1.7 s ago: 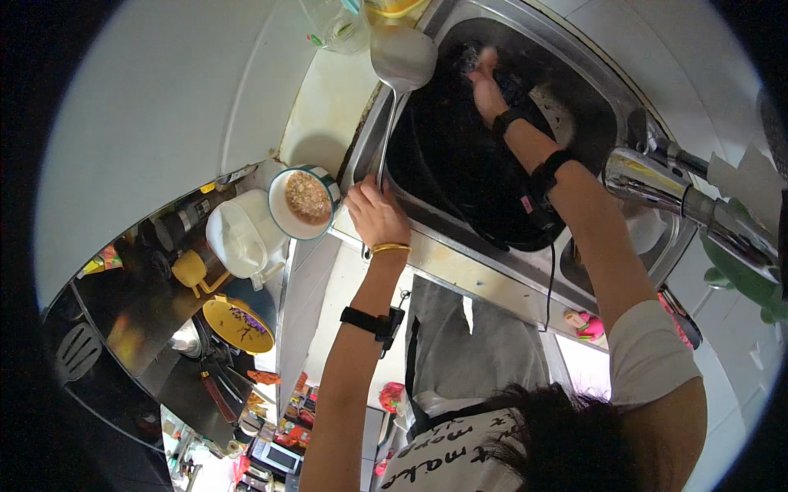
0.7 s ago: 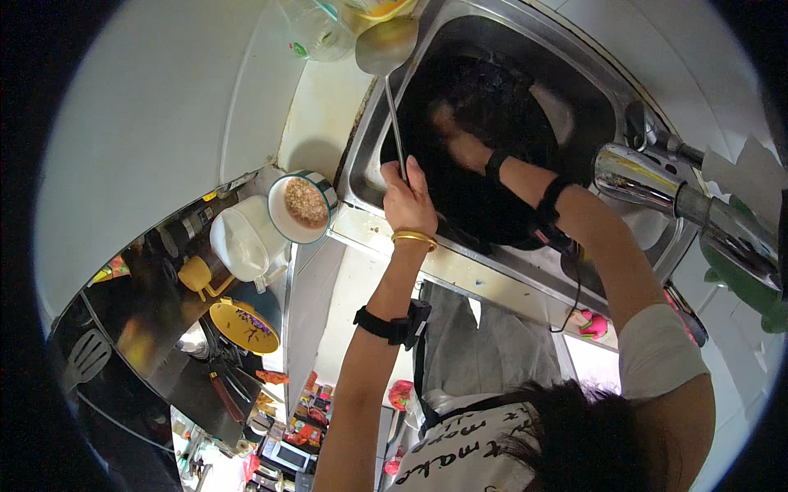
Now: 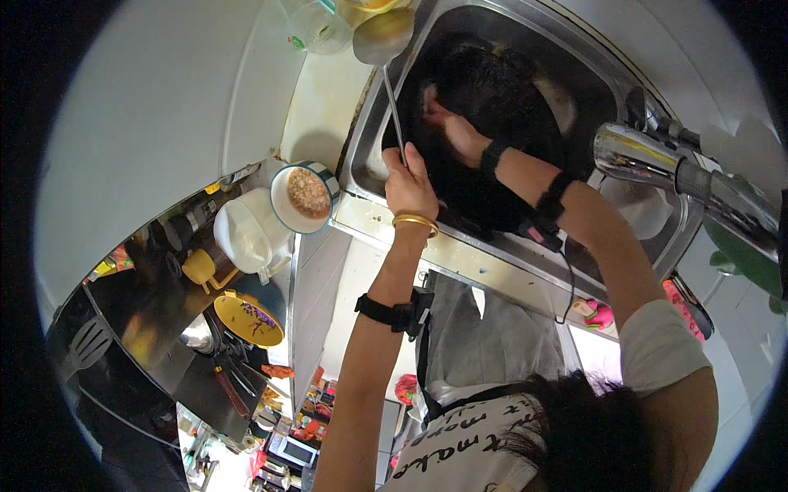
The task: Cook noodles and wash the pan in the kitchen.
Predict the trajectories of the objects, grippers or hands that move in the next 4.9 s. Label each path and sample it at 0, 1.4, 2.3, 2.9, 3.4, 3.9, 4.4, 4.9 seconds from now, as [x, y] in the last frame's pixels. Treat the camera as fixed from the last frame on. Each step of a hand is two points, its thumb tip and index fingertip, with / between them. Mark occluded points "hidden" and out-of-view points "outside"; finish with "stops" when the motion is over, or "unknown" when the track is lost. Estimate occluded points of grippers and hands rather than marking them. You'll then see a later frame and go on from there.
right hand: [427, 117]/[417, 106] [443, 178]/[434, 189] [492, 162]/[476, 149] [473, 162]/[458, 147] [473, 168]/[454, 152] [470, 192]/[465, 206] [435, 123]/[430, 127] [482, 199]/[476, 202]

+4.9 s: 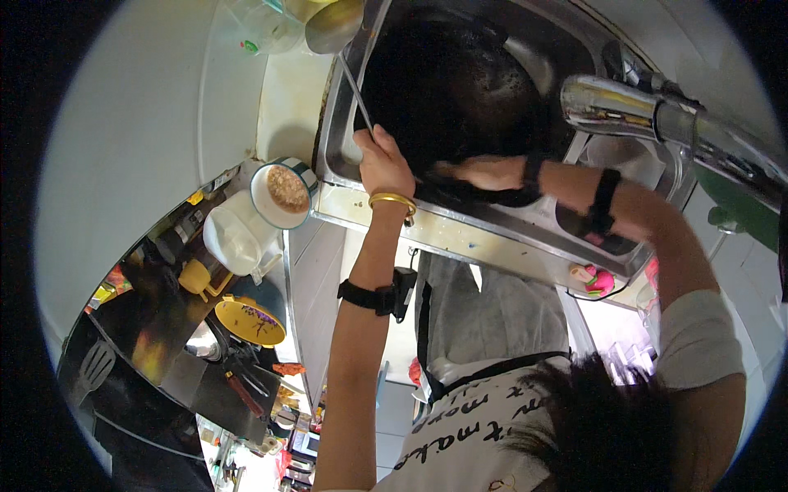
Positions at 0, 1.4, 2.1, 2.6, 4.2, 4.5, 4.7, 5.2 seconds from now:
right hand: [460, 173]/[456, 177] [525, 142]/[518, 125] [414, 145]/[392, 117] [415, 112]/[411, 104] [464, 177]/[468, 182] [488, 86]/[478, 72] [504, 88]/[488, 70] [517, 167]/[507, 161]

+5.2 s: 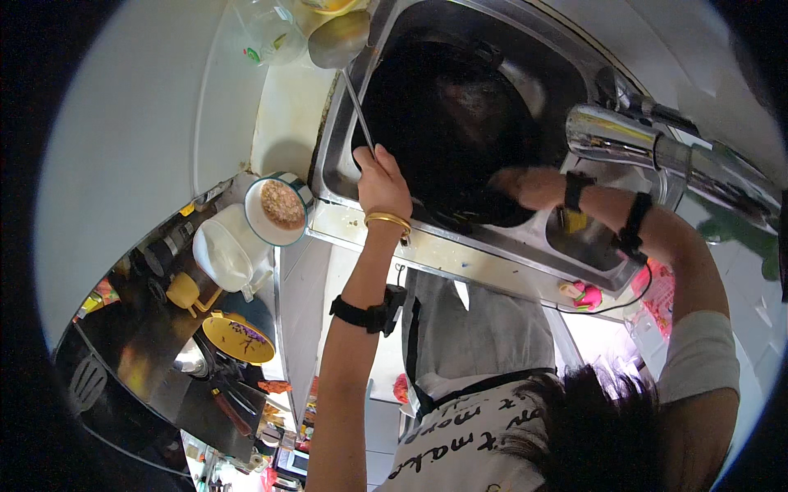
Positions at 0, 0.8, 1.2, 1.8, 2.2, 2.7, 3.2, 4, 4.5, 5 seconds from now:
long-handled metal spatula: [351, 87] [349, 90] [350, 88] [352, 89] [350, 88] [350, 90] [353, 87] [354, 83] [354, 89] [447, 164]
left hand: [384, 144]/[376, 155] [384, 147]/[375, 158] [384, 147]/[375, 157] [386, 147]/[378, 158] [384, 147]/[375, 158] [381, 152]/[373, 163] [383, 150]/[374, 161] [385, 147]/[377, 158] [378, 147]/[365, 152] [452, 236]/[434, 229]
right hand: [507, 188]/[497, 182] [475, 185]/[459, 176] [400, 132]/[389, 124] [398, 106]/[386, 121] [498, 175]/[504, 169] [474, 185]/[456, 176] [484, 167]/[473, 160] [407, 72]/[401, 69] [520, 167]/[523, 151] [542, 63]/[559, 50]

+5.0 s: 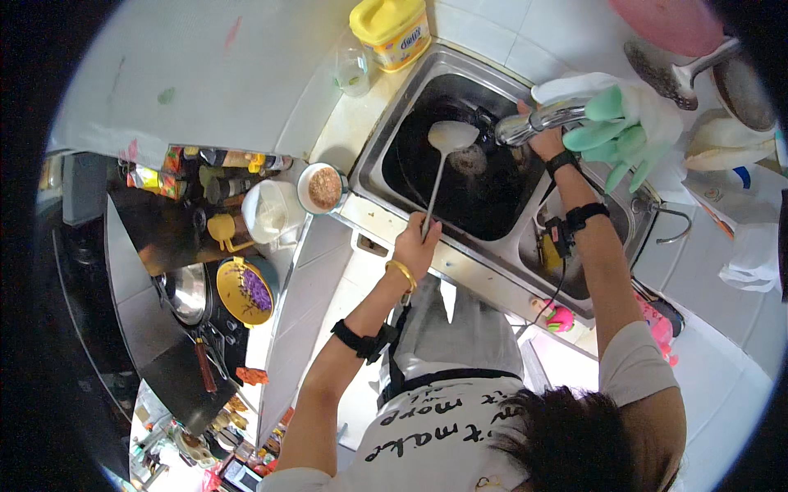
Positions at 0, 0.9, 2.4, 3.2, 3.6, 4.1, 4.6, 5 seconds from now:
long-handled metal spatula: [440, 173] [460, 181] [482, 174] [492, 187] [495, 186] [495, 186] [488, 185] [493, 194]
chrome faucet spout: [548, 117] [548, 117] [542, 115] [557, 146] [557, 146] [546, 107] stops
left hand: [437, 223]/[426, 222] [459, 238]/[449, 235] [493, 177]/[500, 188] [494, 187]/[505, 190] [495, 182]/[508, 189] [501, 194]/[511, 197] [499, 199]/[507, 204] [508, 196]/[508, 207]
right hand: [520, 120]/[534, 110] [484, 132]/[478, 134] [514, 139]/[518, 117] [502, 146]/[487, 149] [496, 172]/[499, 176] [521, 126]/[535, 130] [522, 132]/[529, 121] [518, 135]/[523, 120]

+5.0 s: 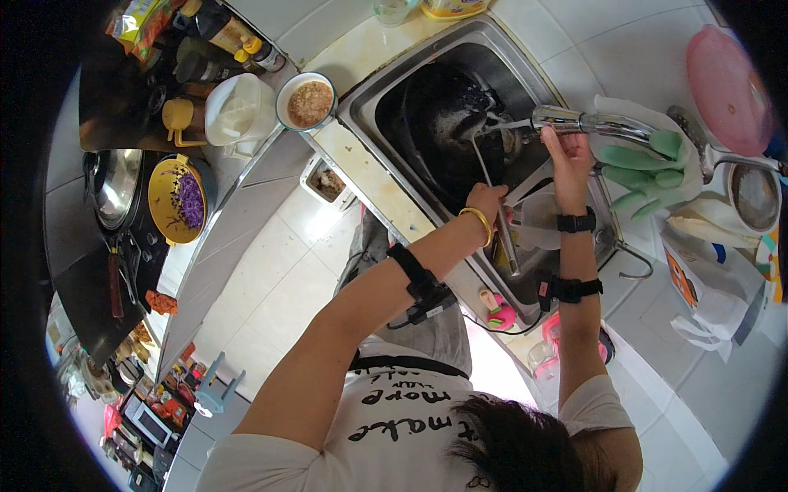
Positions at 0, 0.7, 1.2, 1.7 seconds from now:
left hand: [500, 182]/[497, 193] [519, 196]/[506, 204] [504, 186]/[503, 203] [489, 183]/[501, 195]

